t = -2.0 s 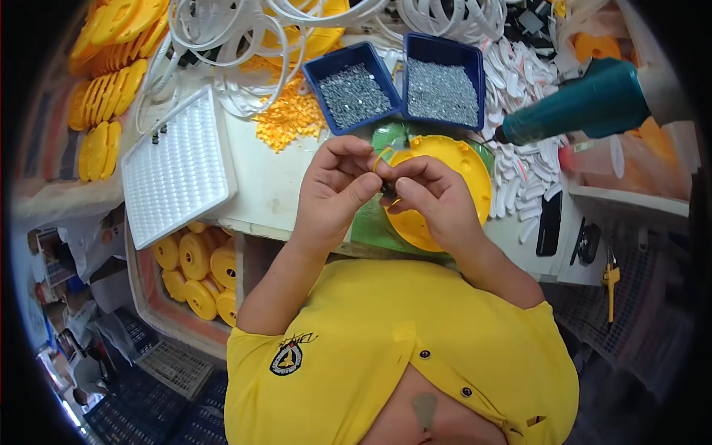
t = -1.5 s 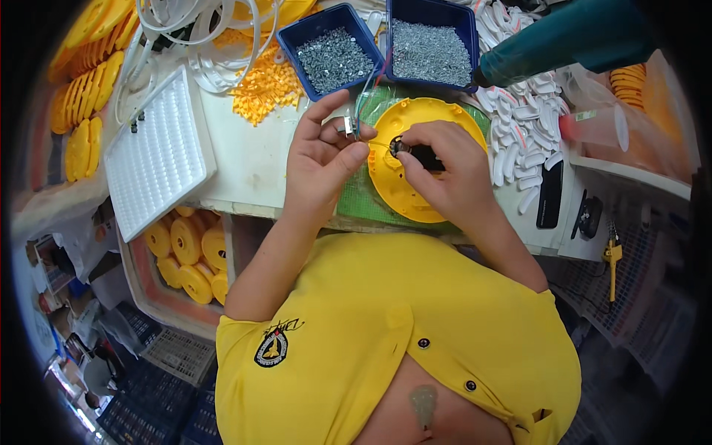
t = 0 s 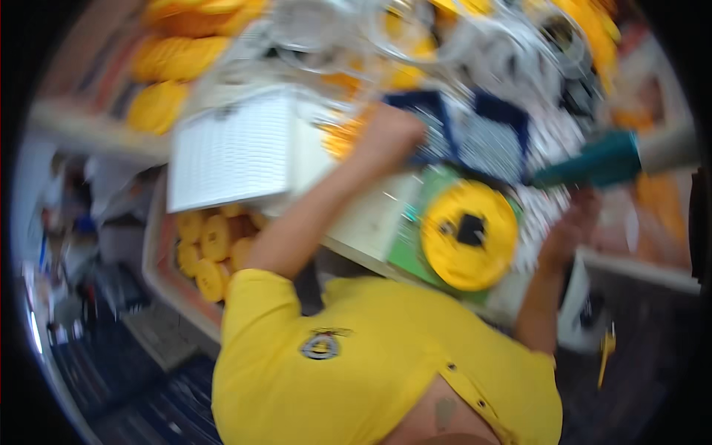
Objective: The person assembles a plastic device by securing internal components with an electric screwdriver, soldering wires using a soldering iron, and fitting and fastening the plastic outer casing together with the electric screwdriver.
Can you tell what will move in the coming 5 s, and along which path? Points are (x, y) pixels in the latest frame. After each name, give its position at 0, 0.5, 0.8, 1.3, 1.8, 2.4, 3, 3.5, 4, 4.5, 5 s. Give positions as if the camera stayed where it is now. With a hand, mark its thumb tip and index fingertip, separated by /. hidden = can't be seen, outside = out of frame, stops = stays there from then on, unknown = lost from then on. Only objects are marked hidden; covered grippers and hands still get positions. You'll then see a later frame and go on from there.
teal electric screwdriver: (592, 162) (554, 172) (553, 181) (551, 196) (557, 200) (563, 211) (569, 227) (550, 200) (525, 192) (526, 196) (524, 201)
left hand: (416, 144)/(414, 143) (425, 137)/(425, 137) (457, 180)/(464, 171) (461, 227)/(468, 218) (467, 230)/(472, 217) (471, 236)/(483, 212) (418, 143)/(415, 136) (433, 190)/(430, 182) (441, 250)/(444, 242) stops
right hand: (571, 212)/(593, 181) (579, 181)/(535, 148) (571, 185)/(529, 152) (576, 205)/(522, 165) (584, 214)/(533, 168) (587, 231)/(539, 180) (598, 250)/(544, 192) (583, 224)/(518, 168) (559, 210)/(495, 165) (556, 212)/(495, 170) (548, 218)/(491, 173)

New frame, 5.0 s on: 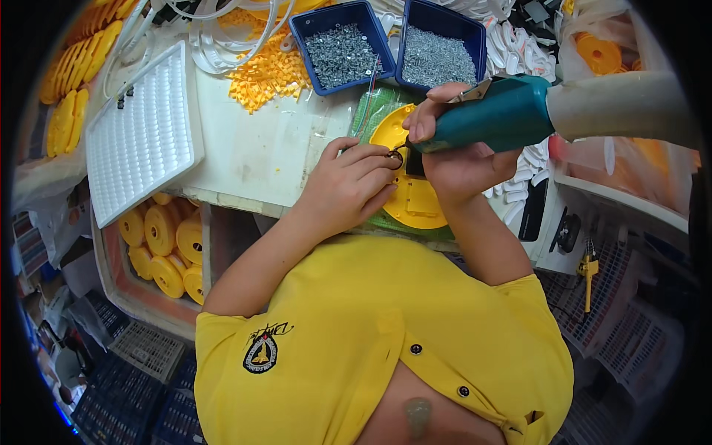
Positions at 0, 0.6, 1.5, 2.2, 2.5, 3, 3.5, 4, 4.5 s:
teal electric screwdriver: (489, 117) (468, 116) (514, 162) (493, 134) (491, 117) (489, 106) (495, 113) (492, 114) (368, 94)
left hand: (391, 186)/(390, 175) (390, 186)/(388, 176) (391, 184)/(389, 177) (401, 181)/(398, 170) (403, 177)/(398, 165) (406, 176)/(401, 168) (397, 175)/(398, 169) (394, 172)/(389, 170) (356, 162)/(353, 154)
right hand: (525, 137)/(439, 85) (515, 135)/(425, 94) (555, 194)/(456, 126) (533, 157)/(451, 113) (524, 140)/(446, 101) (529, 127)/(442, 93) (529, 136)/(451, 98) (527, 140)/(452, 96) (427, 110)/(374, 82)

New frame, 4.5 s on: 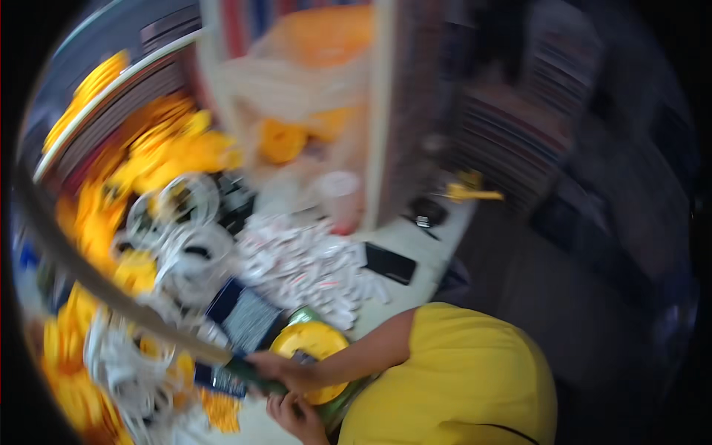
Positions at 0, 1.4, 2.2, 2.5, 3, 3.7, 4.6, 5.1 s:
teal electric screwdriver: (254, 376) (274, 349) (279, 358) (287, 361) (255, 316) (246, 323) stops
left hand: (298, 397)/(293, 396) (328, 386)/(297, 378) (328, 384)/(298, 379) (328, 385)/(299, 380) (279, 396)/(265, 392) (273, 385)/(270, 380) (286, 390)/(286, 393) (272, 391)/(274, 390)
right hand: (255, 370)/(241, 379) (291, 330)/(255, 356) (300, 339)/(262, 362) (303, 347)/(272, 369) (284, 291)/(235, 310) (331, 301)/(315, 288) (340, 306)/(327, 302) (461, 207)/(461, 208)

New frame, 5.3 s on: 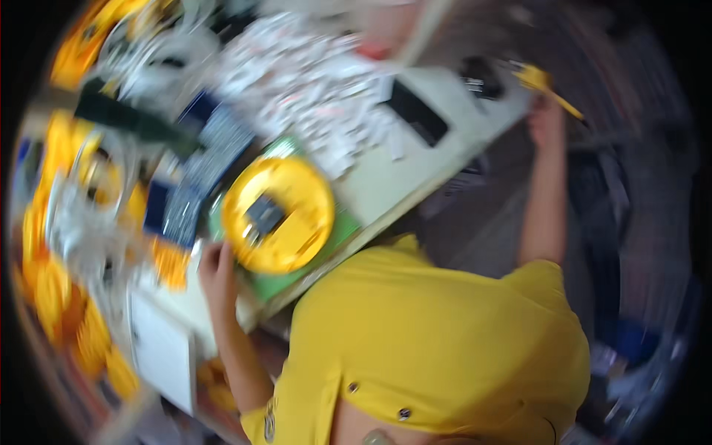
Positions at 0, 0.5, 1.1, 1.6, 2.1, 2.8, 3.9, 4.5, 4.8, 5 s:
yellow soldering iron: (536, 80) (578, 98) (387, 107) (381, 101) (361, 154) (329, 229) (304, 247) (303, 245) (315, 220) (330, 191)
small round speaker with wired circuit board: (253, 236) (262, 225) (264, 225) (263, 226) (261, 226) (256, 229) (263, 224) stops
left hand: (227, 244)/(229, 246) (236, 225)/(235, 226) (249, 253)/(242, 249) (255, 260)/(237, 242) (241, 242)/(231, 237) (259, 254)/(252, 253) (277, 240)/(273, 239) stops
right hand: (546, 92)/(541, 93) (588, 107)/(584, 107) (435, 105)/(433, 101) (431, 96)/(426, 84) (405, 140)/(397, 110) (373, 221)/(362, 191) (352, 238)/(339, 213) (356, 237)/(344, 211) (375, 211)/(371, 173) (388, 180)/(385, 143)

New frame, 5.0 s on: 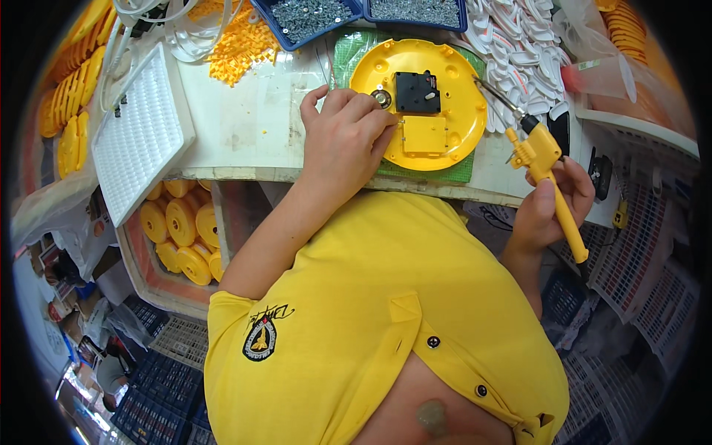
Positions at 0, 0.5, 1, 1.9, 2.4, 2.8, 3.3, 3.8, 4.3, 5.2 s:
yellow soldering iron: (541, 155) (555, 144) (552, 115) (553, 139) (553, 136) (547, 118) (553, 126) (563, 159) (500, 196) (489, 198)
small round speaker with wired circuit board: (382, 99) hidden hidden (380, 102) (386, 102) (375, 103) (366, 109) (376, 101) (385, 95) (384, 97)
left hand: (390, 127)/(387, 123) (386, 127)/(383, 128) (401, 122)/(394, 121) (319, 102)/(326, 94) (334, 115)/(335, 109) (319, 116)/(319, 107) (269, 127)/(259, 123) (398, 127)/(386, 113) (423, 146)/(425, 141) (428, 145)/(429, 140)
right hand: (546, 182)/(566, 158) (562, 156)/(576, 142) (566, 130)/(571, 115) (561, 161)/(574, 142) (563, 150)/(571, 134) (561, 135)/(567, 119) (567, 144)/(574, 127) (574, 180)/(582, 160) (500, 216)/(521, 197) (488, 215)/(511, 197)

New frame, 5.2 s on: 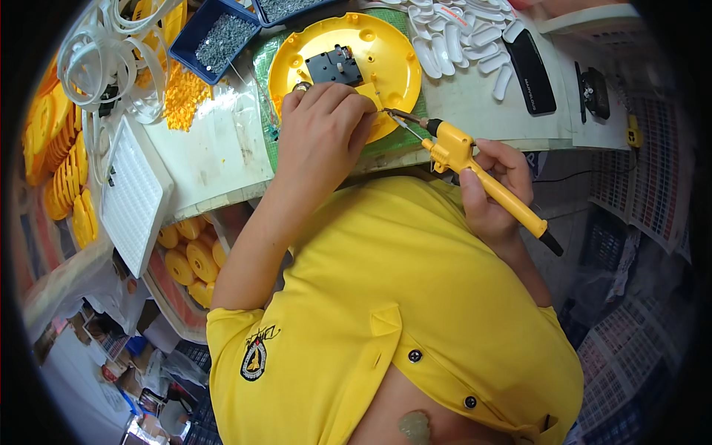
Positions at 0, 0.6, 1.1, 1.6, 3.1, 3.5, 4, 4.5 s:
yellow soldering iron: (454, 150) (452, 150) (453, 150) (460, 145) (485, 22) (478, 3) (425, 3) (422, 12)
right hand: (461, 170)/(480, 141) (463, 172)/(480, 145) (465, 172)/(480, 142) (471, 169)/(488, 138) (491, 45)/(488, 20) (470, 28)/(480, 0) (418, 37)/outside (417, 43)/(423, 5)

